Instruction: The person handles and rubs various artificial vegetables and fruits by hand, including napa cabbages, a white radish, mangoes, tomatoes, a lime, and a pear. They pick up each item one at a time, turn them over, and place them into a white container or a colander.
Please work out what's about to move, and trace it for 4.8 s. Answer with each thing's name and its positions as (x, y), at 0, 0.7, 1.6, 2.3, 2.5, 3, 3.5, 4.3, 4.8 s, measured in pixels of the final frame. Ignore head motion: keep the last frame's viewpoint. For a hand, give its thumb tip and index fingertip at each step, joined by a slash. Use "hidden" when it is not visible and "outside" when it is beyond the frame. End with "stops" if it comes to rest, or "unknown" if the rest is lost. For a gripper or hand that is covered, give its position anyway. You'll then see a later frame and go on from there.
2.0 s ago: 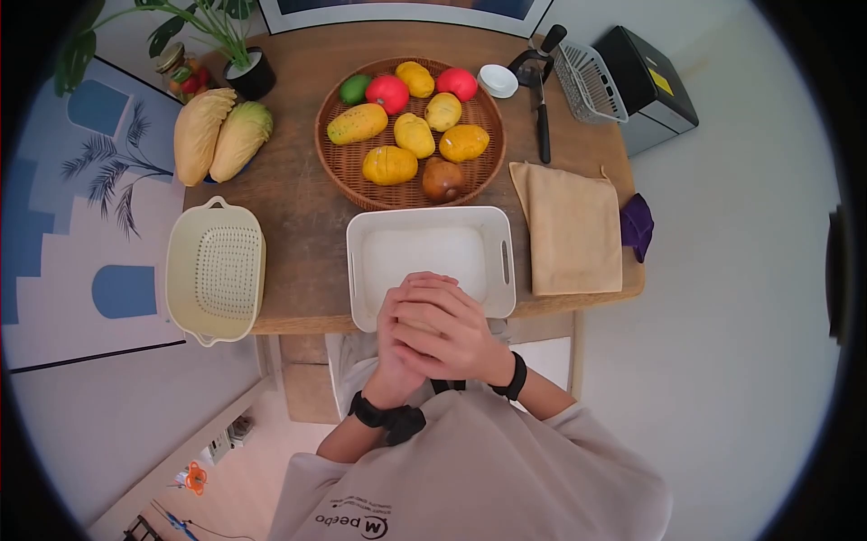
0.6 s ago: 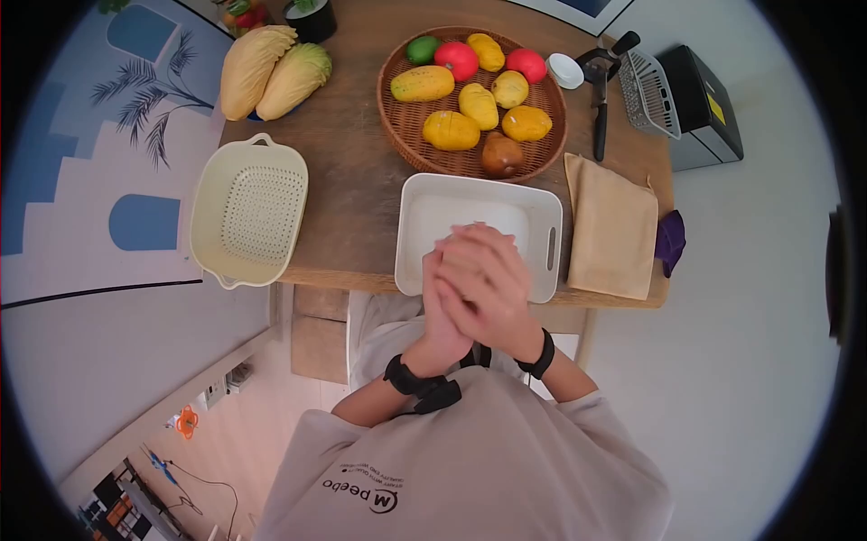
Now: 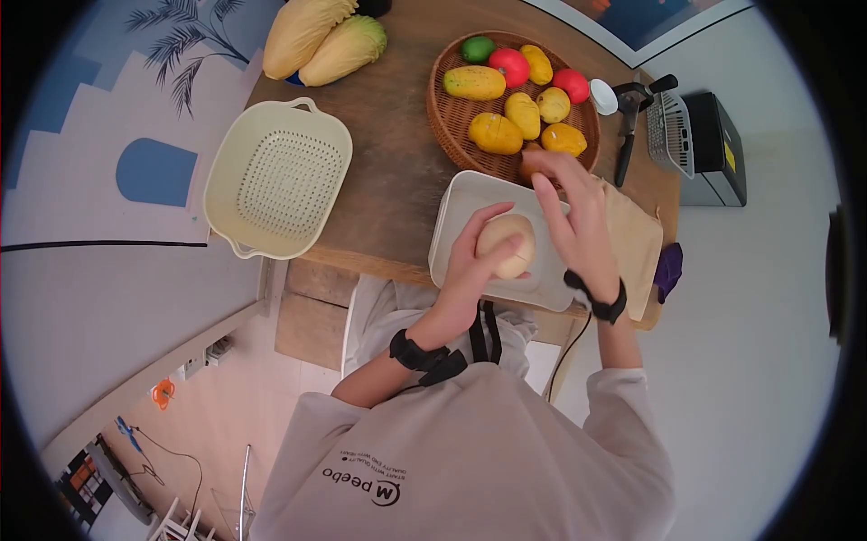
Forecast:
pale beige potato: (505, 246) (482, 234) stops
yellow-orange mango: (496, 134) (530, 134) (544, 280) (549, 311) (542, 315) (589, 310) (567, 297) (522, 300) (523, 298)
left hand: (515, 236)/(518, 212) (533, 259)/(538, 233) (529, 246)/(539, 258) (525, 276)/(534, 283) (525, 263)/(542, 274) (582, 316)/(589, 273) (558, 264)/(570, 241) (499, 255)/(540, 246) (504, 263)/(533, 251)
right hand: (532, 188)/(531, 158) (523, 156)/(520, 109) (545, 270)/(552, 262) (542, 295)/(547, 282) (526, 314)/(526, 306) (614, 303)/(596, 279) (561, 299)/(568, 268) (511, 319)/(512, 306) (508, 309)/(511, 291)

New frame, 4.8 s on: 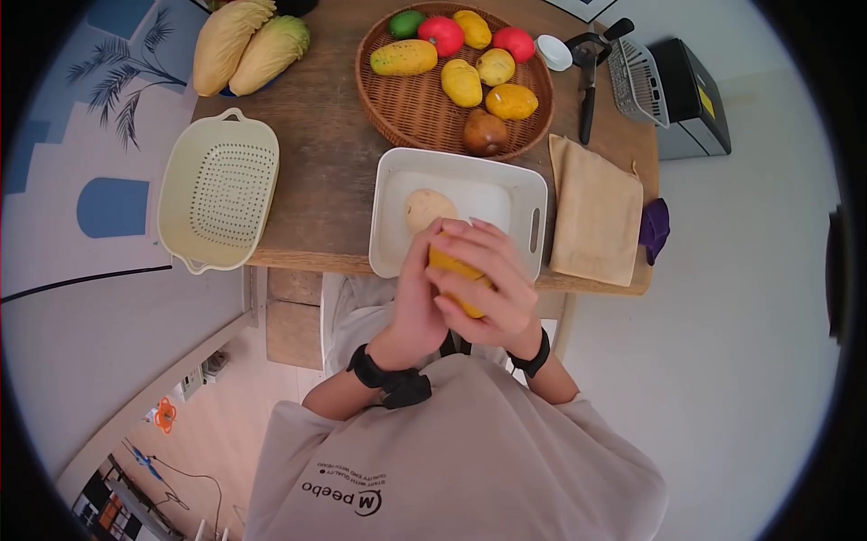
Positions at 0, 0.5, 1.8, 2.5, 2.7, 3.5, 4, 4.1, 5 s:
yellow-orange mango: (459, 277) (484, 283) (465, 279) (477, 290) (442, 282) (446, 259) (467, 293) (482, 282) (471, 289)
left hand: (430, 240)/(466, 222) (468, 251)/(490, 229) (444, 233)/(473, 239) (446, 249)/(473, 243) (413, 220)/(432, 216) (418, 219)/(443, 218) (444, 238)/(474, 235) (455, 242)/(487, 241) (449, 236)/(490, 240)
right hand: (444, 292)/(439, 271) (455, 308)/(461, 259) (443, 289)/(446, 262) (459, 298)/(461, 272) (435, 324)/(435, 316) (426, 306)/(439, 290) (460, 296)/(457, 268) (493, 270)/(491, 244) (462, 303)/(463, 268)

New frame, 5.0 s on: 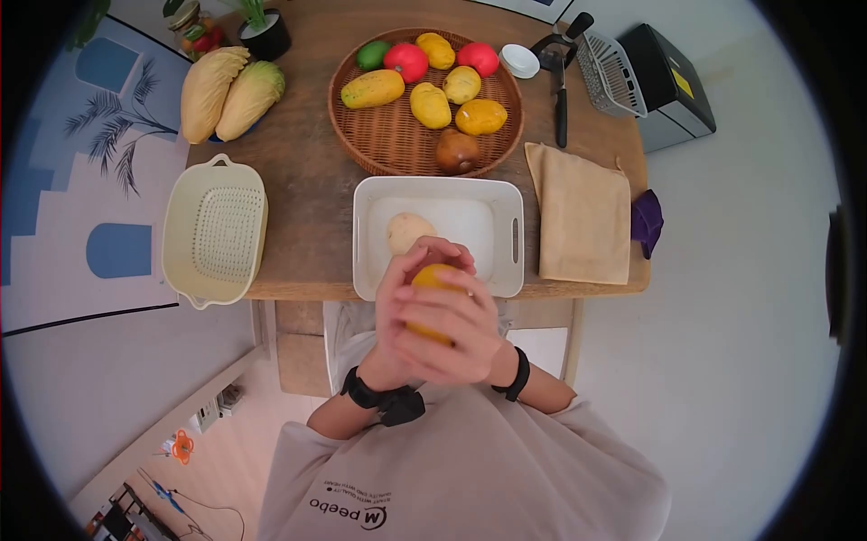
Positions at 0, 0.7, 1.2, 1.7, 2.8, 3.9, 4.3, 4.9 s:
yellow-orange mango: (438, 303) (449, 297) (442, 304) (457, 283) (438, 293) (449, 305) (467, 279) (452, 272)
left hand: (415, 256)/(454, 255) (422, 258)/(456, 256) (417, 258)/(445, 245) (422, 254)/(453, 239) (421, 253)/(457, 230) (428, 253)/(466, 244) (434, 256)/(461, 245) (411, 246)/(443, 237)
right hand: (427, 317)/(426, 284) (438, 301)/(439, 287) (439, 295)/(431, 276) (441, 289)/(448, 255) (426, 299)/(425, 270) (455, 335)/(429, 306) (449, 277)/(461, 253) (455, 288)/(464, 276)

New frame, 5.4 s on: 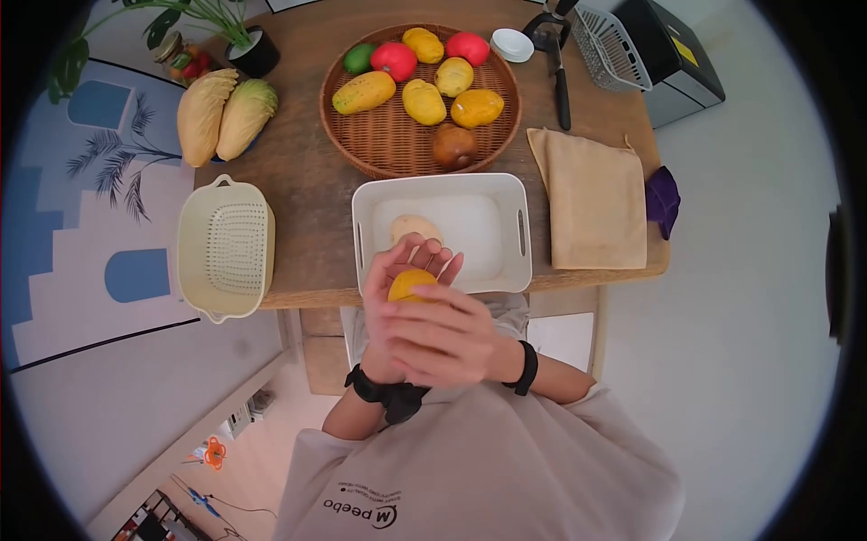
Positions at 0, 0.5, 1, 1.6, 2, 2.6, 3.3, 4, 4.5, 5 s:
yellow-orange mango: (415, 298) (439, 287) (434, 274) (464, 258) (465, 248) stops
yellow-orange mango: (477, 107) (477, 107) (477, 107) (470, 108) (481, 93) (459, 287) (468, 293) (474, 284) (432, 289) (448, 288)
left hand: (394, 251)/(422, 247) (417, 264)/(449, 250) (450, 248)/(441, 233) (473, 280)/(472, 247) (463, 278)/(471, 264) (440, 253)/(468, 238) (435, 270)/(465, 250) (439, 288)/(463, 246) (399, 257)/(449, 227) (396, 262)/(442, 241)
right hand: (408, 332)/(406, 318) (416, 330)/(414, 321) (492, 246)/(490, 228) (481, 119)/(473, 82) (473, 117)/(482, 71) (460, 279)/(456, 247) (457, 284)/(457, 250) (463, 286)/(460, 268) (423, 323)/(414, 298) (451, 278)/(444, 261)

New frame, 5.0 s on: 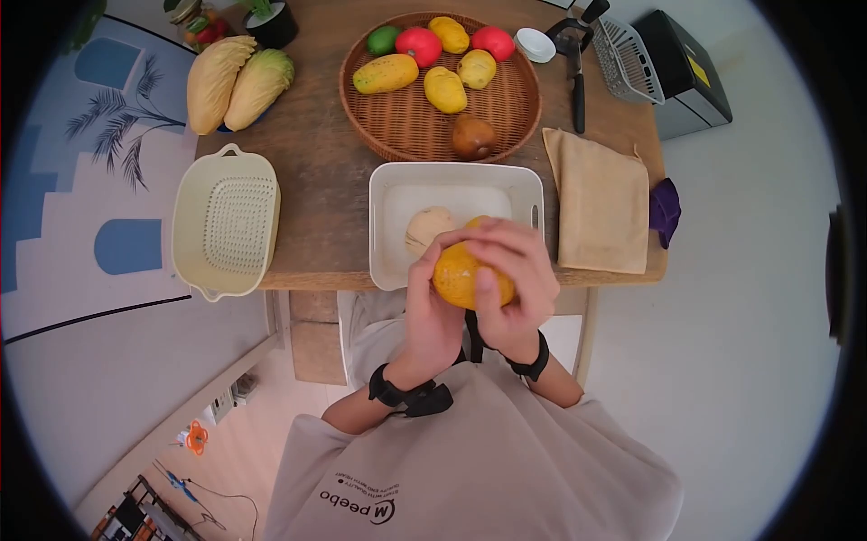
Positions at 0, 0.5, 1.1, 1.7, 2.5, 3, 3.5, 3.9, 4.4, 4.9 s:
yellow-orange mango: (471, 276) (449, 284) (454, 288) (458, 281) (474, 262) (461, 293) (454, 316) (455, 287) (455, 298) (466, 279)
left hand: (419, 245)/(468, 228) (423, 237)/(455, 241) (419, 246)/(456, 233) (425, 251)/(473, 231) (430, 248)/(468, 242) (436, 250)/(469, 241) (444, 255)/(466, 263) (433, 242)/(454, 248) (432, 250)/(460, 236) (422, 241)/(458, 230)
right hand: (479, 265)/(476, 246) (426, 328)/(420, 312) (426, 338)/(424, 301) (423, 311)/(426, 288) (443, 280)/(448, 255) (447, 300)/(443, 286) (426, 324)/(428, 311) (429, 329)/(419, 315) (447, 296)/(445, 268) (454, 288)/(456, 252)

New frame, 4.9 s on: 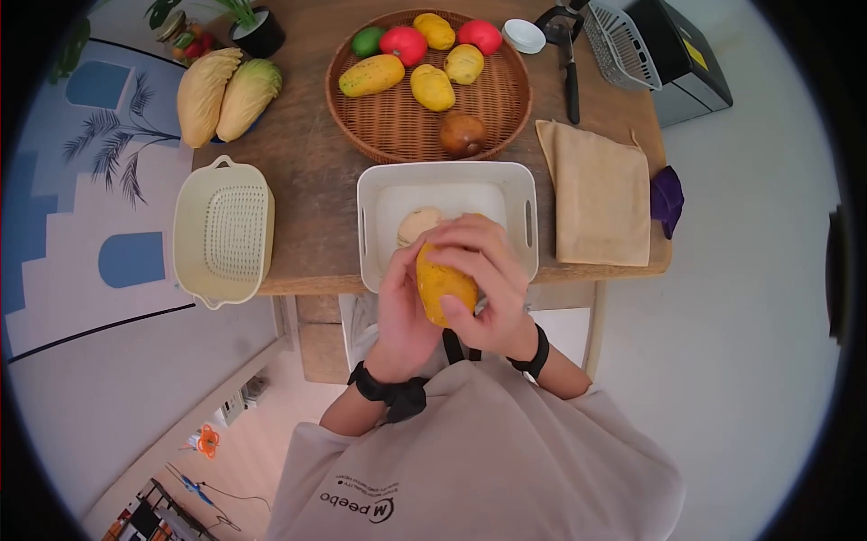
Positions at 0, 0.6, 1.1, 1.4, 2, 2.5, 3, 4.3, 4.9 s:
yellow-orange mango: (446, 283) (450, 284) (437, 279) (440, 287) (440, 283) (450, 265) (450, 281) (437, 285) (438, 282)
left hand: (407, 244)/(444, 231) (411, 246)/(450, 228) (412, 244)/(455, 223) (417, 245)/(460, 223) (414, 249)/(462, 223) (415, 259)/(450, 218) (411, 256)/(446, 228) (400, 259)/(435, 236) (407, 255)/(449, 230)
right hand: (436, 291)/(437, 255) (431, 304)/(433, 267) (425, 306)/(418, 277) (430, 304)/(426, 281) (423, 313)/(417, 288) (429, 295)/(426, 280) (440, 285)/(443, 258) (414, 316)/(411, 297) (414, 305)/(407, 286)

